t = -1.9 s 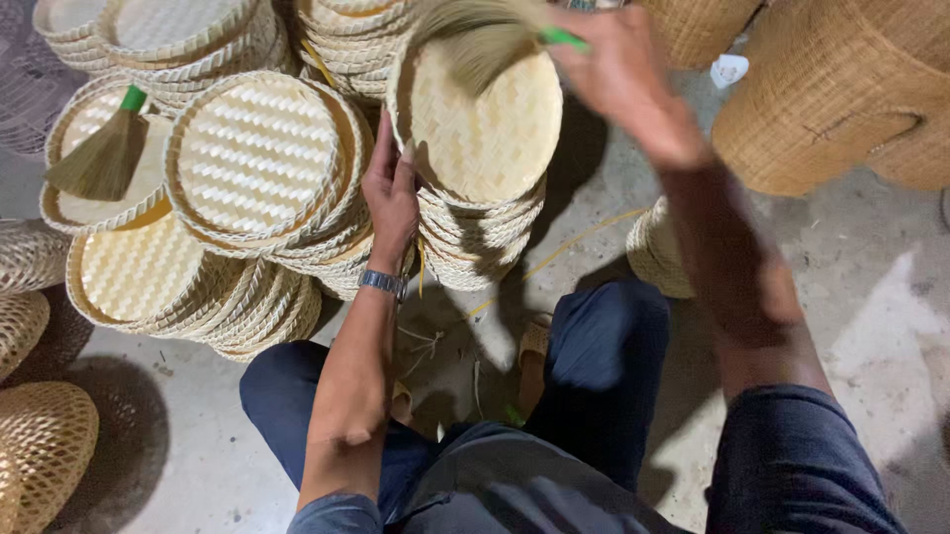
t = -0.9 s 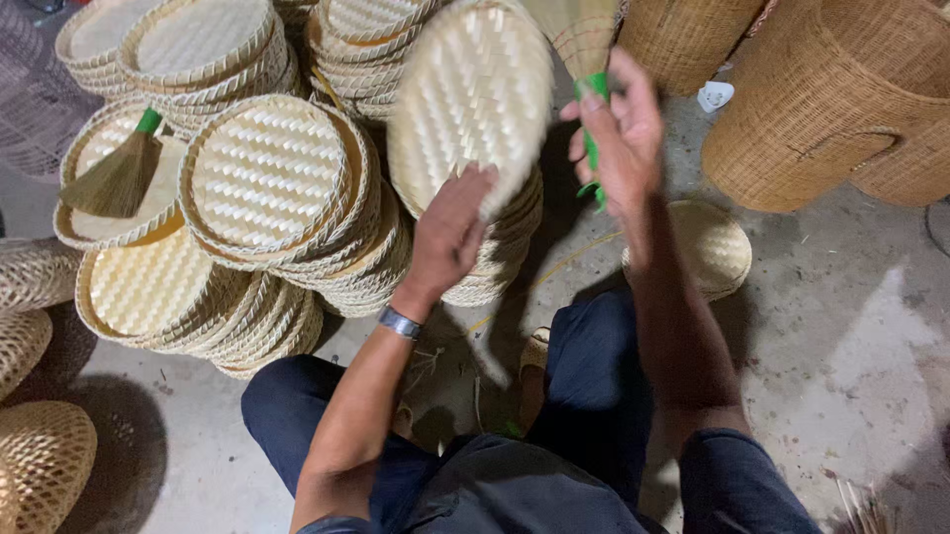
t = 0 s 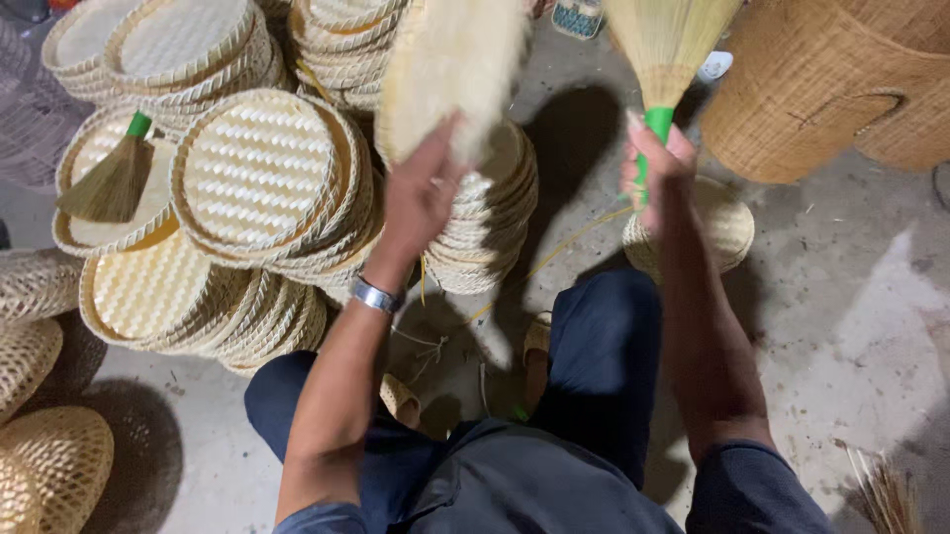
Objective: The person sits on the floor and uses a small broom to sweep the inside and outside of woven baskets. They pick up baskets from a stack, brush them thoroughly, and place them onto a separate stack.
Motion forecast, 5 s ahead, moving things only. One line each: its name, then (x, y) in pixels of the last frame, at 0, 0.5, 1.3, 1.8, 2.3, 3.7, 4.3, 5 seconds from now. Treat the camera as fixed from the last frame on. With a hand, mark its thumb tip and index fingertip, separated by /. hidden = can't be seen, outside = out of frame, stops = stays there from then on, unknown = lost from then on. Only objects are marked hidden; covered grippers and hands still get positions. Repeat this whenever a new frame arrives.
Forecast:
small straw broom with green handle: (663, 62) (648, 64) (696, 117) (711, 137) (807, 244) (619, 100) (452, 238) (581, 60)
round woven bamboo basket: (450, 74) (512, 136) (467, 100) (588, 127) (719, 216) (682, 213) stops
round woven bamboo basket: (487, 160) (487, 160) (487, 160) (487, 160) (460, 146) (479, 157) (434, 136) (453, 133)
left hand: (458, 158)/(456, 118) (421, 153)/(369, 108) (393, 153)/(369, 128) (476, 138)/(469, 99) (441, 221)/(456, 198) (380, 179)/(380, 164) (374, 157)/(355, 121) (489, 272)/(474, 183)
right hand: (632, 126)/(627, 126) (597, 123)/(610, 99) (624, 191)/(623, 185) (670, 164)/(677, 163) (734, 264)/(729, 269) (563, 159)/(578, 145) (500, 226)/(475, 217) (539, 128)/(545, 107)

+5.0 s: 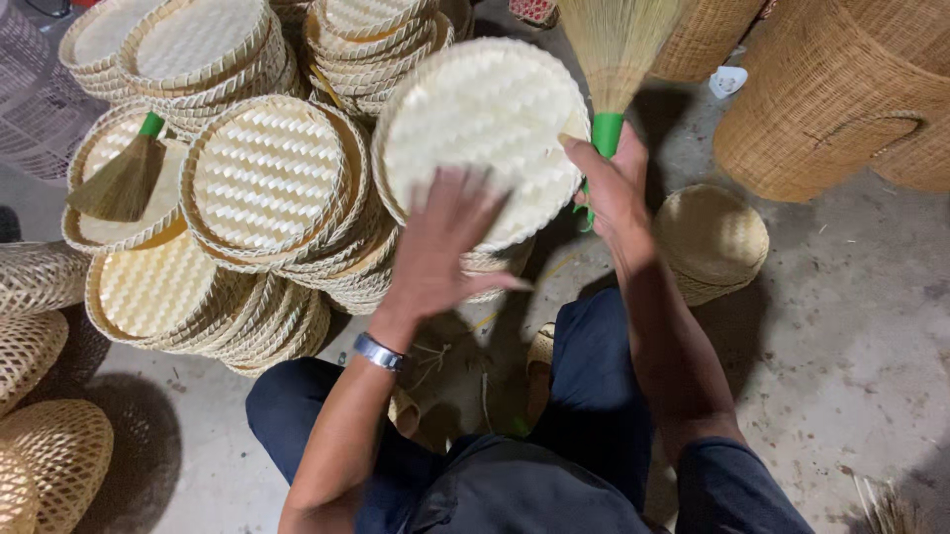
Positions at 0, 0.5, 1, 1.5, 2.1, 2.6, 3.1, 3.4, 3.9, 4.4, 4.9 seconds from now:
small straw broom with green handle: (615, 67) (485, 183) (680, 85) (816, 182) (817, 268) (804, 307) (623, 105) (504, 197) (657, 89) (630, 69) (779, 97)
round woven bamboo basket: (481, 142) (444, 77) (527, 102) (723, 151) (741, 224) (729, 245) stops
round woven bamboo basket: hidden (498, 165) (482, 166) (472, 167) (430, 177) (432, 168) (473, 116) (468, 116) (476, 139) (499, 130) (447, 107)
left hand: (510, 282)/(498, 193) (450, 130)/(450, 98) (518, 215)/(552, 186) (432, 190)/(419, 170) (367, 200)/(350, 203) (354, 172)/(347, 162) (384, 140)/(364, 110) (390, 161)/(375, 112) (384, 178)/(367, 148) (489, 235)/(498, 187) (458, 184)/(458, 150)
right hand: (567, 136)/(574, 114) (538, 211)/(527, 183) (640, 133)/(643, 135) (756, 203)/(757, 211) (742, 278)/(738, 286) (728, 320)/(729, 324) (658, 215)/(681, 168) (558, 224)/(549, 220) (606, 147)/(629, 150) (601, 126)/(605, 103) (728, 147)/(690, 121)

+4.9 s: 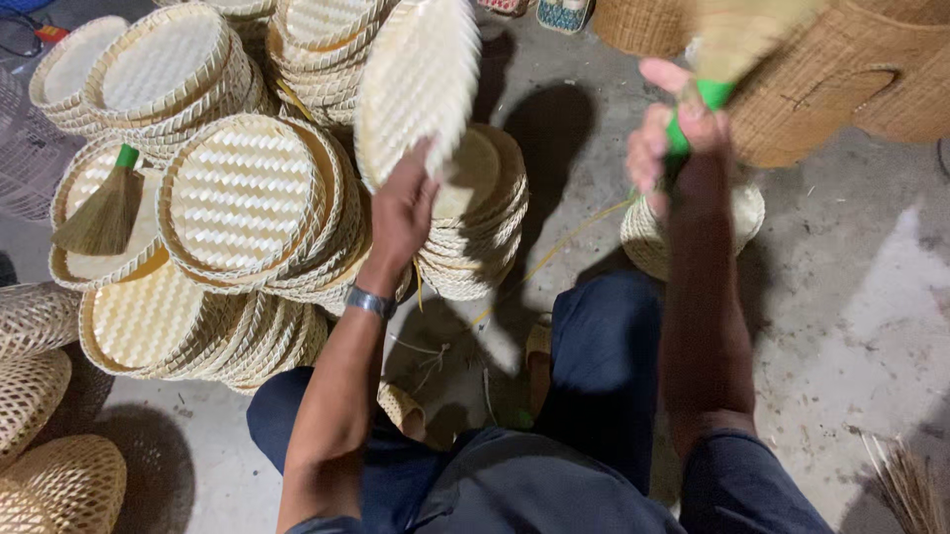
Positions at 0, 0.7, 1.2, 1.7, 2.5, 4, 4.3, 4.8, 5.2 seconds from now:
small straw broom with green handle: (735, 47) (672, 74) (841, 166) (831, 227) (515, 100) (743, 69) (548, 94) (697, 80) (718, 105)
round woven bamboo basket: (417, 92) (514, 104) (717, 140) (722, 199) (714, 194) stops
round woven bamboo basket: (463, 174) (445, 166) (435, 161) (413, 175) (467, 128) (370, 101) (393, 99) (483, 110) (596, 115)
left hand: (439, 170)/(435, 136) (437, 205)/(479, 177) (406, 231)/(388, 216) (370, 224)/(358, 223) (399, 175)/(370, 134) (387, 144)/(391, 132) (400, 148)/(392, 123) (470, 198)/(495, 166) (482, 193)/(507, 152)
right hand: (692, 102)/(654, 81) (624, 109)/(631, 108) (750, 191)/(757, 195) (739, 238)/(742, 246) (578, 164)/(581, 121) (556, 156)/(580, 106) (548, 195)/(577, 142) (625, 125)/(624, 123) (678, 141)/(675, 148)

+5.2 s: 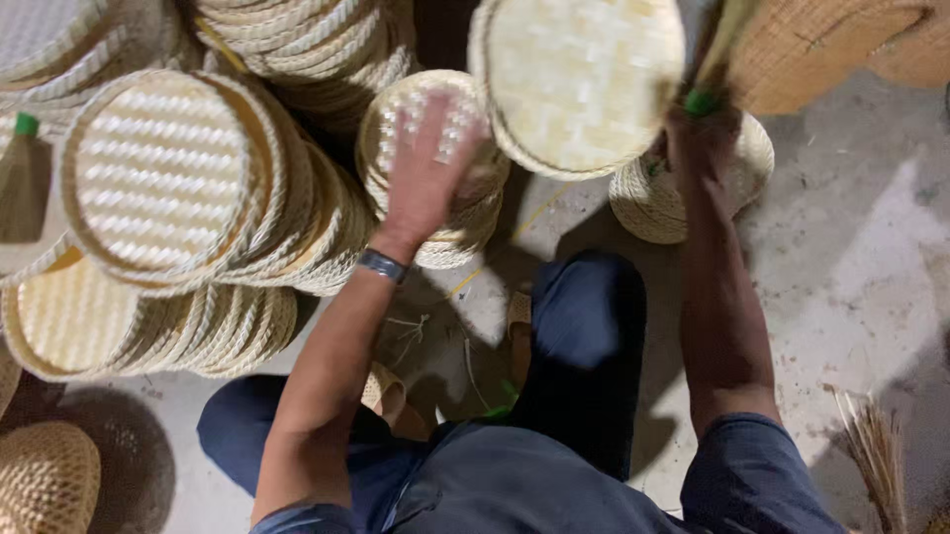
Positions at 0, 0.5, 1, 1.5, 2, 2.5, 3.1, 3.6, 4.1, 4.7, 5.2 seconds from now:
small straw broom with green handle: (723, 52) (829, 166) (823, 181) (795, 208) (494, 58) (637, 13) outside (747, 2) (712, 88) (850, 157) (802, 164)
round woven bamboo basket: (579, 74) (737, 145) (748, 144) (724, 154) (724, 154) (724, 154) (724, 154) (724, 154) (724, 154) hidden hidden
round woven bamboo basket: (423, 131) (406, 145) (395, 150) (369, 117) (423, 66) (410, 104) (409, 61) (389, 81) (576, 84) (749, 124) (733, 136)
round woven bamboo basket: hidden hidden hidden hidden hidden hidden (434, 161) (434, 161) (434, 161) (413, 152) (404, 157)
left hand: (454, 164)/(479, 117) (328, 176)/(309, 182) (324, 180)/(310, 184) (293, 151)/(288, 137) (330, 107)/(306, 55) (315, 145)/(295, 111) (416, 163)/(402, 113) (442, 160)/(438, 122) (524, 205)/(566, 169) (376, 204)/(356, 185) (354, 200)/(327, 217)
right hand: (676, 95)/(672, 103) (744, 208)/(746, 218) (736, 211)/(736, 214) (727, 240)/(734, 237) (543, 149)/(520, 117) (574, 76)/(592, 77) (538, 24)/outside (622, 60)/(623, 61) (659, 125)/(659, 147) (750, 181)/(742, 190) (733, 190)/(720, 215)

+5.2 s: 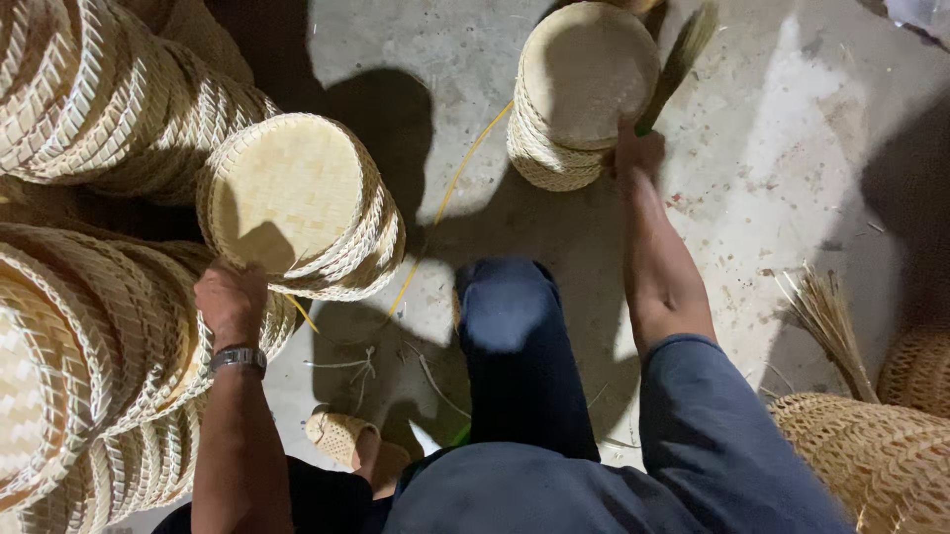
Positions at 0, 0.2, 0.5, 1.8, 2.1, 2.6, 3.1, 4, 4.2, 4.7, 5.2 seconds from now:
small straw broom with green handle: (678, 67) (670, 67) (528, 39) (296, 5) outside (281, 202) outside (710, 24) (710, 51) (485, 40) (203, 139)
round woven bamboo basket: (589, 74) (560, 77) (560, 77) (560, 77) (560, 77) (560, 77) (560, 77) hidden hidden hidden hidden
round woven bamboo basket: (285, 197) (285, 192) (268, 171) (128, 227) (9, 211) (37, 152) (255, 171) (592, 25) (603, 55) (521, 91) (521, 91)
round woven bamboo basket: hidden hidden hidden hidden (231, 233) (231, 233) (257, 212) (277, 195) (280, 193) (238, 156) (201, 162)
left hand: (254, 257)/(235, 284) (249, 252)/(234, 264) (215, 220)/(188, 195) (332, 256)/(284, 194) (122, 206)/(110, 178) (192, 173)/(176, 148) (370, 234)/(380, 191) (237, 241)/(222, 260) (238, 247)/(214, 262) (181, 209)/(154, 181) (175, 221)/(119, 184)
right hand: (624, 114)/(620, 142) (617, 127)/(621, 142) (540, 124)/(542, 109) (323, 73)/(319, 47) (342, 156)/(317, 102) (351, 237)/(328, 183) (442, 55)/(463, 66) (645, 76)/(638, 87) (639, 98)/(641, 113) (497, 106)/(500, 80) (260, 116)/(222, 94)

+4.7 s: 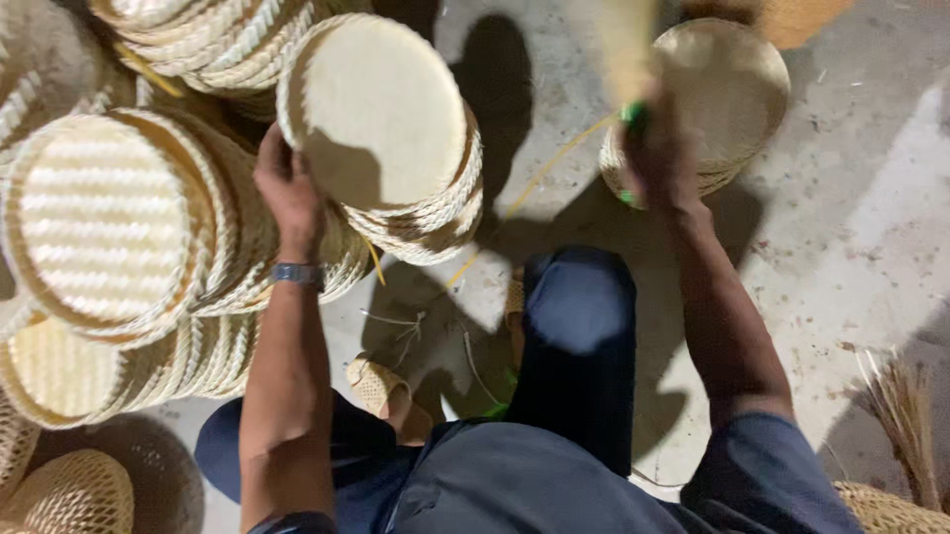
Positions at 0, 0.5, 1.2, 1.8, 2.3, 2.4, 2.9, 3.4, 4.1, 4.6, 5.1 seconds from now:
small straw broom with green handle: (629, 59) (359, 91) (504, 1) outside (371, 142) (380, 55) (565, 25) (700, 15) (844, 110) (822, 118) (448, 55)
round woven bamboo basket: (373, 114) (369, 106) (349, 103) (257, 84) (244, 55) (257, 60) (325, 61) (550, 55) (726, 85) (710, 80) (710, 80)
round woven bamboo basket: hidden hidden hidden hidden (361, 164) (361, 164) (361, 164) (361, 164) (388, 148) (383, 131) (369, 83)
left hand: (302, 151)/(288, 121) (303, 159)/(273, 115) (290, 162)/(258, 131) (411, 177)/(397, 136) (304, 117)/(281, 78) (312, 123)/(294, 88) (378, 145)/(377, 103) (456, 156)/(460, 108) (335, 186)/(320, 185) (327, 168)/(323, 159) (329, 137)/(288, 104)
right hand: (621, 124)/(632, 100) (415, 82)/(387, 55) (473, 62)/(495, 51) (369, 33)/outside (453, 215)/(431, 173) (475, 166)/(478, 139) (531, 98)/(548, 92) (666, 43)/(661, 70) (751, 136)/(746, 145) (748, 153)/(752, 170) (510, 140)/(510, 91)

